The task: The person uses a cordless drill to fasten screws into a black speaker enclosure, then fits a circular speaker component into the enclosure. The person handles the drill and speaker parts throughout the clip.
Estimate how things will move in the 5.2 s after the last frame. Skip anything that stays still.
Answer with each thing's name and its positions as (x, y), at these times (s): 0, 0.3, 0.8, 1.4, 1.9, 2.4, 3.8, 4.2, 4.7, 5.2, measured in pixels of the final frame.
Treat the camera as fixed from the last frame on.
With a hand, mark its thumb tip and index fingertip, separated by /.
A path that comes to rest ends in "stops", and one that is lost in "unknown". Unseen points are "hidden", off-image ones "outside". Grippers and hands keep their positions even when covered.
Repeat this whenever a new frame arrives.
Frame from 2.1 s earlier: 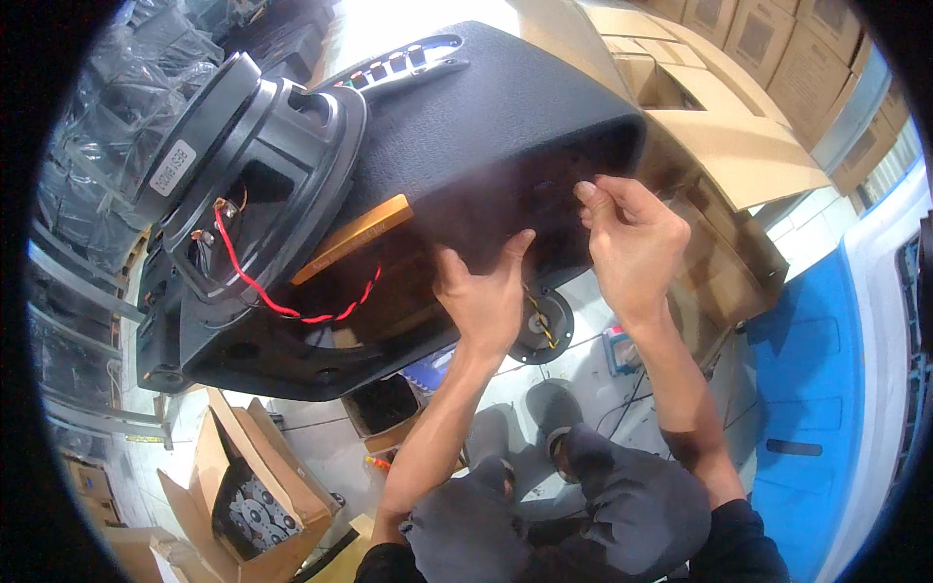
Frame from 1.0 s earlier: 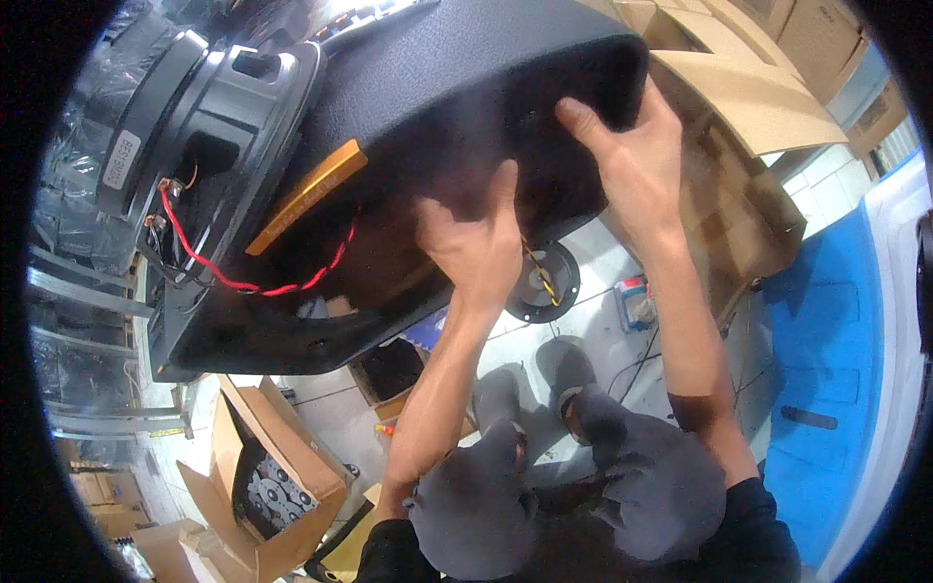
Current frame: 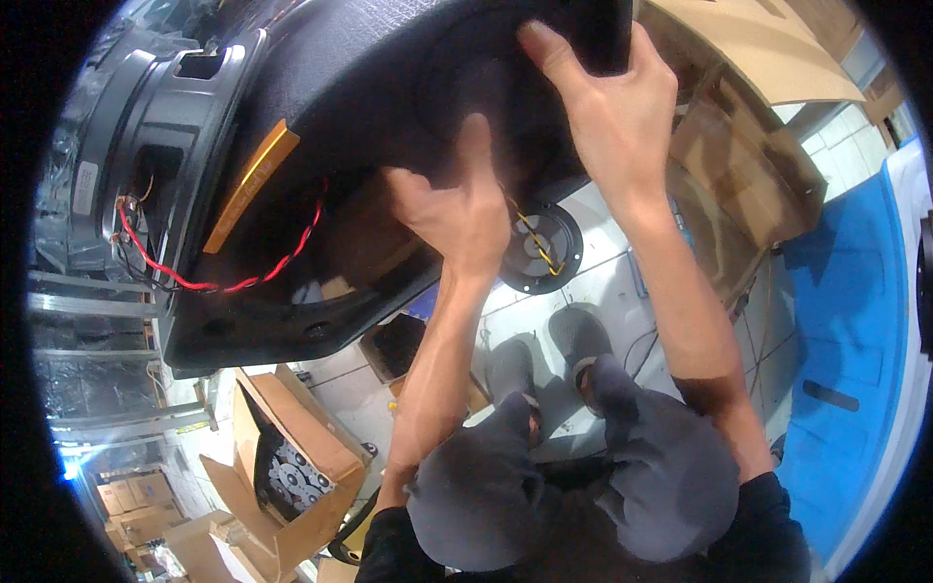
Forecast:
left hand: (477, 122)/(418, 117) (479, 119)/(419, 115) (473, 108)/(419, 111) (456, 103)/(440, 148) (544, 95)/(487, 112) (545, 79)/(513, 88) (496, 115)/(464, 133) (491, 118)/(460, 139) (490, 119)/(461, 155) (490, 119)/(457, 140)
right hand: (527, 24)/(558, 13) (539, 51)/(569, 22) (645, 190)/(658, 157) (654, 387)/(654, 381) (708, 297)/(701, 289) (499, 394)/(487, 392) (647, 309)/(642, 302) (642, 133)/(647, 141) (641, 140)/(642, 150) (644, 142)/(642, 151)

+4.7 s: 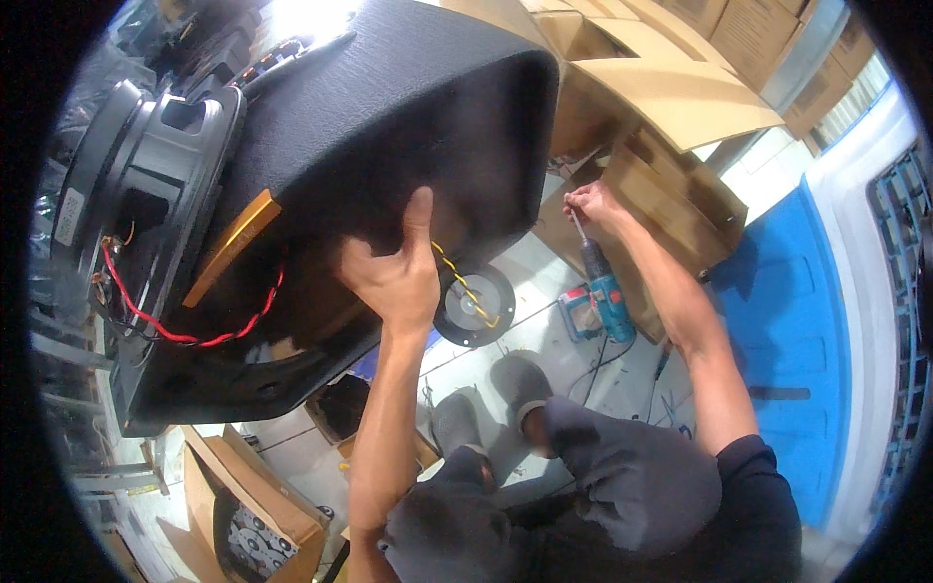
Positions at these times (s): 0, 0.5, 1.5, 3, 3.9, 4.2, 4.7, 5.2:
teal cordless drill: (602, 293) (602, 293) (603, 298) hidden hidden hidden (651, 323) (673, 321)
small black screw: (569, 201) (570, 204) (567, 206) hidden hidden hidden (468, 102) (484, 101)
left hand: (430, 189)/(402, 222) (430, 190)/(399, 207) (418, 189)/(394, 206) (409, 184)/(389, 205) (409, 181)/(387, 197) (411, 183)/(383, 191) (411, 181)/(395, 221) (419, 188)/(391, 197)
right hand: (565, 195)/(566, 205) (568, 197)/(566, 206) (579, 339)/(592, 315) unknown

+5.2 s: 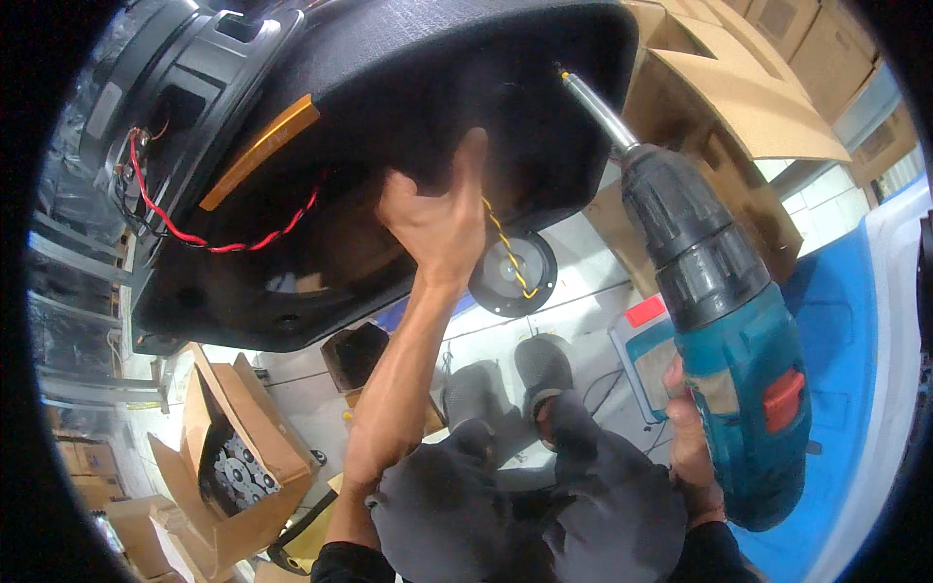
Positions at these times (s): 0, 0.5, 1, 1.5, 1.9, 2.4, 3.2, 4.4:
teal cordless drill: (722, 328) (726, 322) (717, 307) (711, 301) (718, 296) (737, 357) (698, 313) (752, 284)
left hand: (478, 140)/(447, 146) (483, 139)/(447, 136) (484, 139)/(447, 144) (485, 139)/(444, 138) (482, 134)/(455, 170) (493, 144)/(454, 185) (477, 163)/(452, 171) (417, 314)/(387, 294)
right hand: (658, 384)/(674, 333) (652, 378)/(676, 315) (652, 378)/(676, 317) (636, 364)/(693, 327) (640, 366)/(679, 310) (691, 407)/(706, 371) (631, 372)/(671, 340) (725, 334)/(741, 273)

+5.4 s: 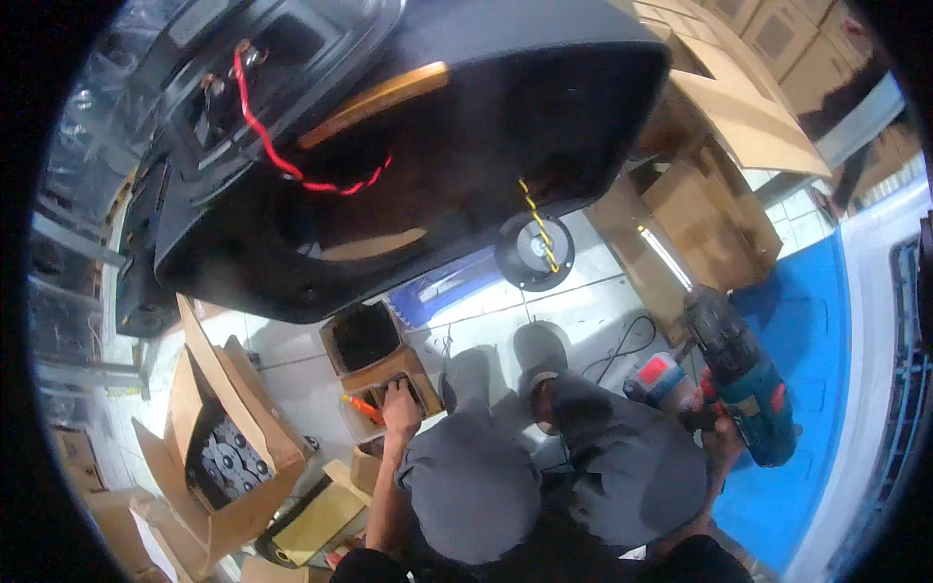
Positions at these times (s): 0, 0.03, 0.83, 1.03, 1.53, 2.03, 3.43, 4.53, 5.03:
teal cordless drill: (736, 376) (733, 377) (713, 381) (707, 383) (696, 396) (688, 386) (670, 305) (678, 304) (677, 288)
small black screw: hidden hidden hidden hidden (531, 233) (538, 233) (525, 86) (536, 82) (531, 80)
left hand: (412, 395)/(404, 377) (412, 396)/(404, 380) (403, 403)/(396, 394) (396, 394)/(387, 389) (508, 194)/(518, 204) (528, 208)/(523, 215) (517, 96)/(476, 137) (522, 95)/(488, 126) (521, 100)/(490, 127)
right hand: (714, 402)/(722, 375) (712, 403)/(720, 375) (678, 430)/(702, 393) (670, 433)/(694, 395) (662, 444)/(693, 398) (647, 431)/(675, 392) (609, 365)/(666, 301) (613, 359)/(648, 327) (602, 343)/(653, 294)

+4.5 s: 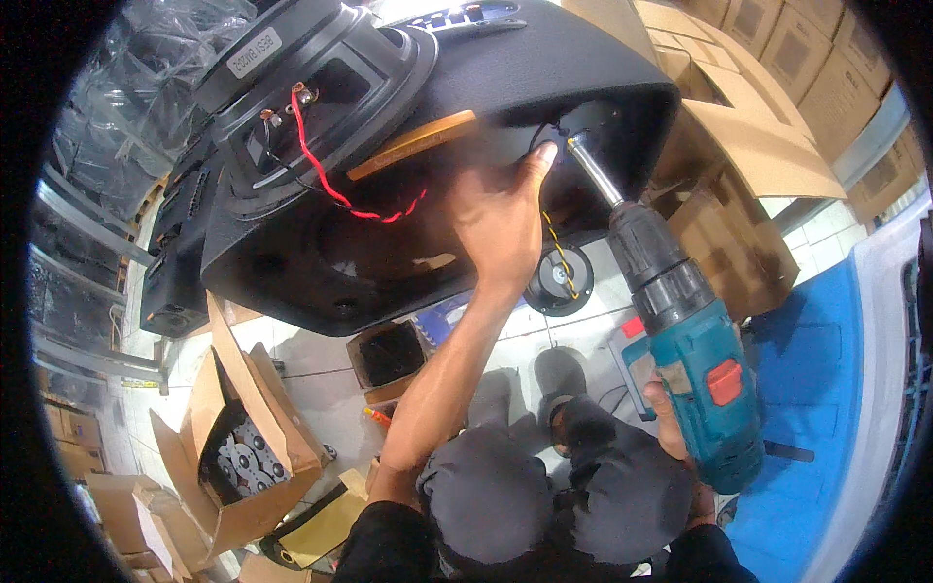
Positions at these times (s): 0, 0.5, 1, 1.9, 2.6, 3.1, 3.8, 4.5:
teal cordless drill: (688, 343) (687, 328) (671, 334) (636, 348) (631, 350) (650, 354) (692, 331) (710, 317)
left hand: (550, 145)/(519, 173) (549, 150)/(520, 173) (549, 150)/(516, 172) (542, 154)/(524, 151) (545, 149)/(526, 153) (543, 150)/(517, 146) (555, 168)/(510, 153) (550, 164)/(510, 166)
right hand: (625, 392)/(660, 363) (616, 378)/(665, 333) (609, 383)/(647, 338) (647, 364)/(668, 308) (658, 361)/(707, 294) (661, 363)/(708, 298) (657, 369)/(708, 293) (659, 367)/(699, 293)

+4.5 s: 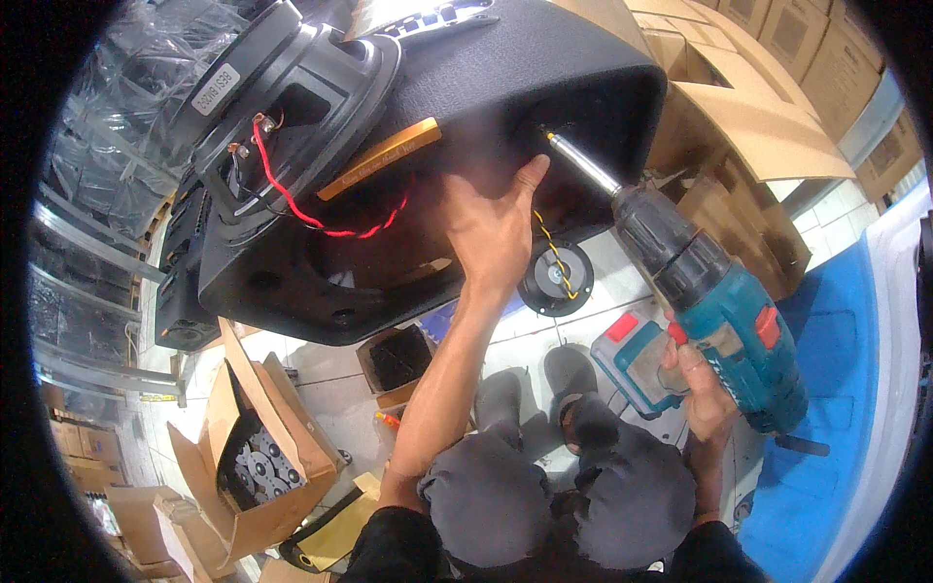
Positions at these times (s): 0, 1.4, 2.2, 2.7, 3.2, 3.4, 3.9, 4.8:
teal cordless drill: (714, 313) (726, 387) (702, 381) (692, 361) (690, 349) (688, 347) (671, 356) (681, 341)
small black screw: (542, 128) (606, 165) (579, 188) (578, 161) (574, 154) (577, 154) (586, 155) (587, 153)
left hand: (537, 161)/(496, 167) (548, 162)/(492, 152) (536, 161)/(484, 148) (536, 157)/(483, 153) (534, 159)/(479, 144) (538, 157)/(483, 151) (539, 159)/(485, 144) (542, 159)/(497, 151)
right hand: (662, 367)/(702, 287) (699, 397)/(747, 345) (687, 394)/(716, 334) (638, 408)/(674, 367) (651, 403)/(666, 368) (650, 390)/(667, 365) (608, 407)/(636, 352) (610, 389)/(654, 352)

